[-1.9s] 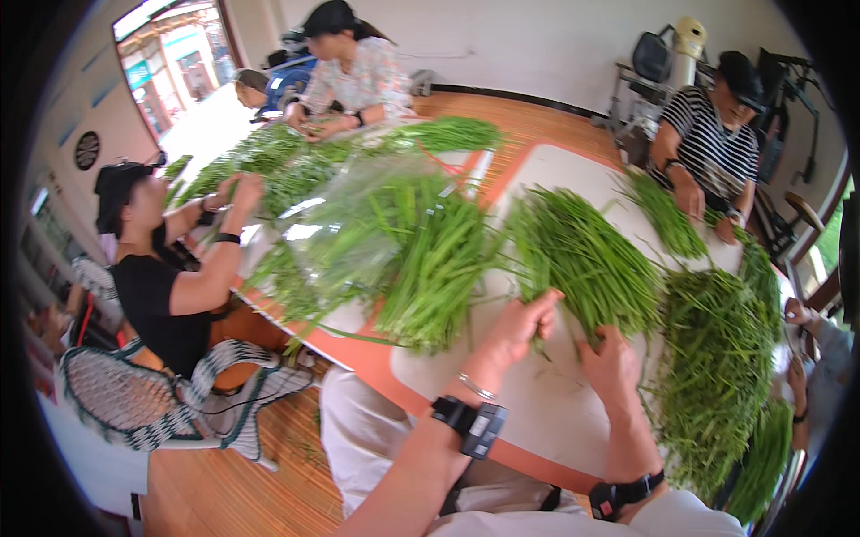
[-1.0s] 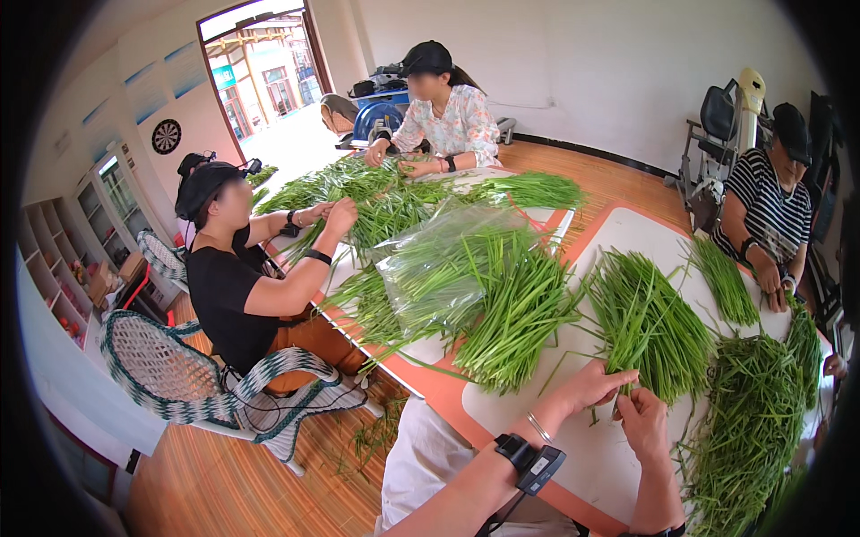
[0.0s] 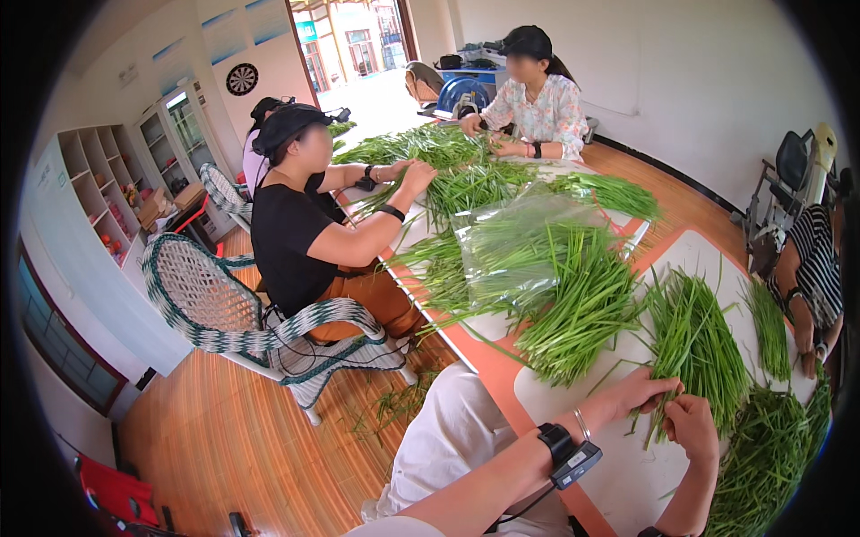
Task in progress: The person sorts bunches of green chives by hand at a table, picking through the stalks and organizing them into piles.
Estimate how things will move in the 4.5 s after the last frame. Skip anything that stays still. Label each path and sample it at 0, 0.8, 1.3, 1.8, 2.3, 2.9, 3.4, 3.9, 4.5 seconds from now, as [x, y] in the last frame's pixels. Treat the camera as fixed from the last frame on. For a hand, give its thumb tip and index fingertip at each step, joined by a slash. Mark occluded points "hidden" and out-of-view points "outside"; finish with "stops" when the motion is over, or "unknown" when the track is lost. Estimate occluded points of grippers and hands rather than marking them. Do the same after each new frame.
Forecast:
bunch of green chives: [671, 354] [642, 340] [659, 332] [673, 355] [658, 343] [651, 338] stops
left hand: [675, 378]/[674, 391] [651, 348]/[653, 359] [664, 364]/[645, 383] [665, 398]/[658, 400] [665, 375]/[660, 385] [662, 373]/[657, 377] [662, 368]/[657, 374] [660, 362]/[658, 371] [660, 363]/[664, 366]
right hand: [668, 406]/[665, 420] [671, 393]/[666, 406] [671, 390]/[671, 400] [670, 380]/[664, 388] [668, 384]/[665, 384] [675, 386]/[664, 397] [663, 395]/[657, 411] [660, 395]/[654, 414] [652, 398]/[647, 411]

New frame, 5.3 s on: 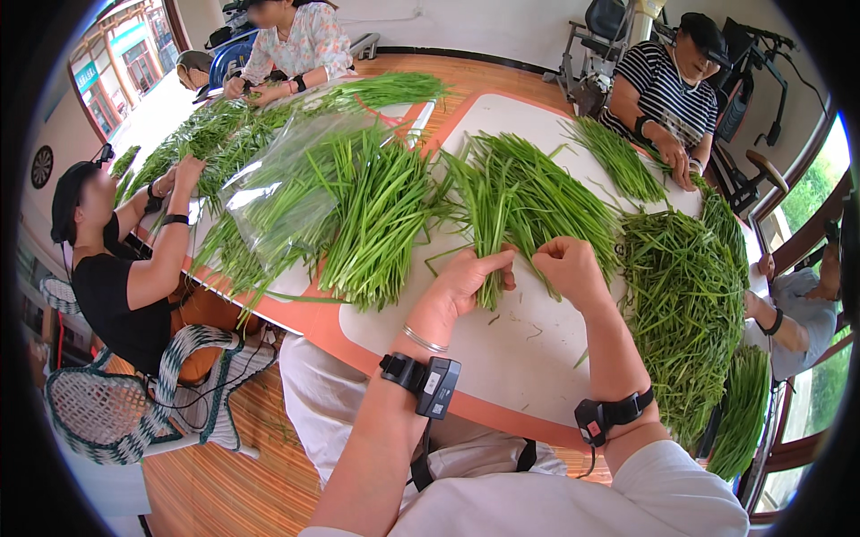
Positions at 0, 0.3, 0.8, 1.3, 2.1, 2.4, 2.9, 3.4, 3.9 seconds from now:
left hand: [511, 251]/[511, 253] [513, 257]/[516, 258] [516, 267]/[522, 267] [493, 243]/[495, 245] [500, 247]/[496, 243] [508, 259]/[505, 256] [515, 270]/[518, 265] [510, 258]/[512, 260] [509, 259]/[510, 258]
right hand: [541, 258]/[541, 259] [519, 270]/[523, 269] [531, 250]/[529, 258] [541, 264]/[546, 269] [539, 266]/[544, 266] [545, 281]/[552, 280] [522, 263]/[525, 263] [535, 283]/[542, 282] [525, 277]/[535, 280]

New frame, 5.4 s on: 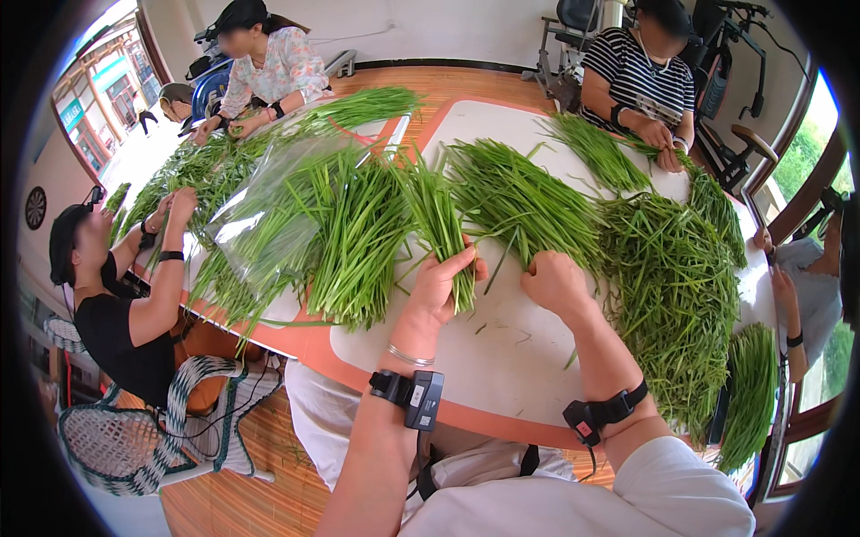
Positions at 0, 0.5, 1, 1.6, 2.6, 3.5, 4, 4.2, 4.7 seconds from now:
bunch of green chives: [439, 222] [466, 231] [430, 223] [460, 227] [455, 226] [460, 226] [472, 231] [468, 228] [456, 224]
left hand: [468, 250]/[467, 241] [488, 266]/[489, 253] [461, 245]/[460, 241] [487, 261]/[492, 257] [483, 256]/[484, 256] [486, 257]/[484, 263] [494, 265]/[498, 263] [489, 265]/[493, 260] [482, 260]/[484, 257]
right hand: [525, 276]/[539, 275] [498, 273]/[504, 278] [507, 275]/[517, 273] [496, 263]/[498, 271] [528, 268]/[543, 263] [531, 274]/[539, 272] [499, 279]/[502, 283] [513, 269]/[516, 269] [518, 276]/[523, 280]

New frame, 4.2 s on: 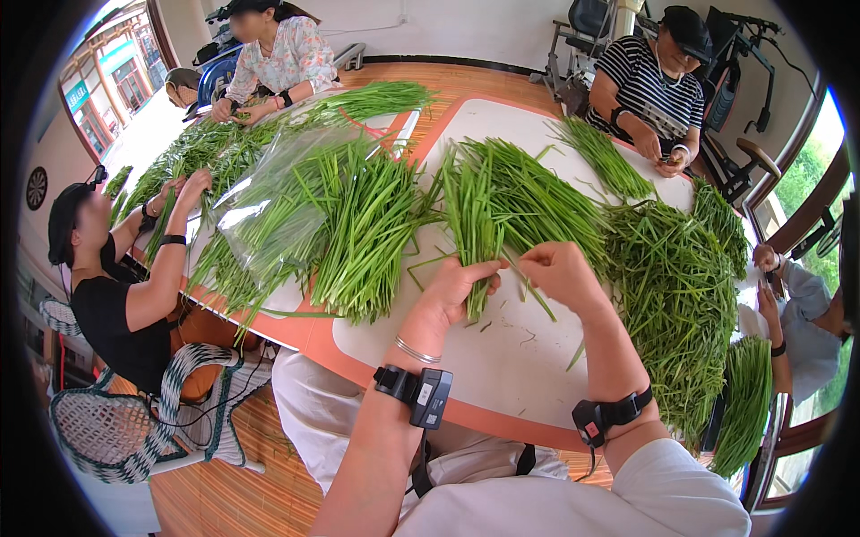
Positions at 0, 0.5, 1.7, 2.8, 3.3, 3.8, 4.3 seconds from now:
right hand: [521, 268]/[523, 269] [524, 276]/[529, 280] [518, 271]/[524, 271] [514, 287]/[521, 287] [522, 252]/[525, 255] [533, 265]/[539, 266] [527, 266]/[526, 267]

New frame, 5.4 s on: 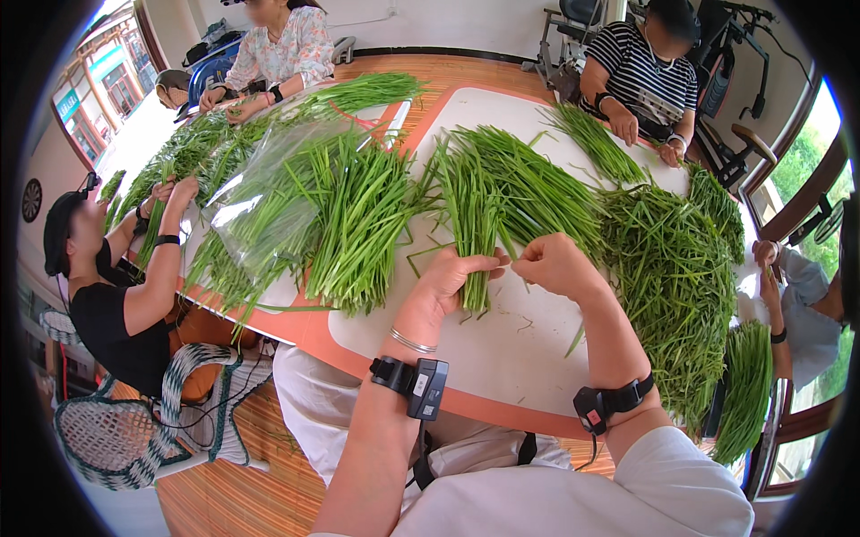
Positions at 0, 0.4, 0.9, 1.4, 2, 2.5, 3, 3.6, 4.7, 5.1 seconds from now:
bunch of green chives: [473, 217] [470, 214] [476, 219] [472, 215] [479, 216] [560, 235] [364, 192] [363, 201] hidden hidden
loose pile of green chives: [529, 189] [529, 189] [529, 189] [529, 189] [529, 189] [529, 189] [529, 189] [529, 189] [529, 189] [508, 206]
left hand: [496, 261]/[496, 254] [493, 254]/[493, 251] [496, 259]/[497, 249] [494, 254]/[492, 252] [494, 263]/[493, 261] [551, 275]/[556, 278] [361, 227]/[361, 204] [380, 247]/[321, 218] [505, 227]/[499, 225] [509, 232]/[499, 226]
right hand: [518, 268]/[530, 274] [550, 256]/[558, 258] [511, 267]/[524, 275] [518, 272]/[528, 272] [490, 268]/[505, 277] [580, 206]/[530, 174] [615, 180]/[614, 173] [747, 205]/[748, 199] [569, 153]/[584, 153] [522, 203]/[530, 182]

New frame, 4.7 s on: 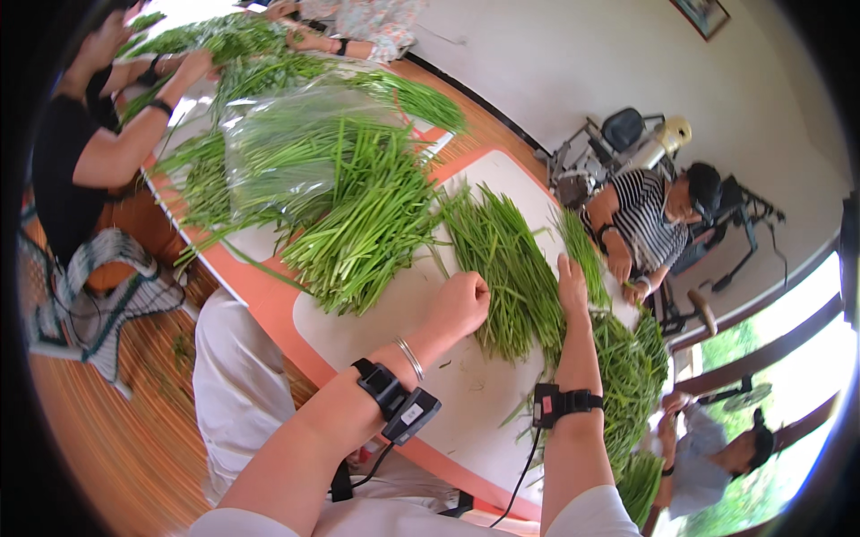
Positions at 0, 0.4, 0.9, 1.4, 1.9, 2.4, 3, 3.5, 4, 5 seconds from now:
loose pile of green chives: [505, 271] [493, 276] [487, 281] stops
left hand: [480, 291]/[474, 287] [483, 298]/[475, 288] [473, 283]/[470, 283] [475, 288]/[471, 293] [478, 289]/[476, 296] [463, 284]/[468, 291] [475, 294]/[474, 297] [495, 312]/[493, 315] [493, 279]/[495, 309] [481, 268]/[480, 289]
right hand: [557, 255]/[564, 259] [504, 278]/[514, 262] [538, 319]/[540, 309] [520, 315]/[526, 307] [514, 307]/[516, 296] [503, 325]/[512, 311] [488, 333]/[497, 331] [530, 301]/[530, 298] [566, 291]/[568, 281] [490, 327]/[494, 325]

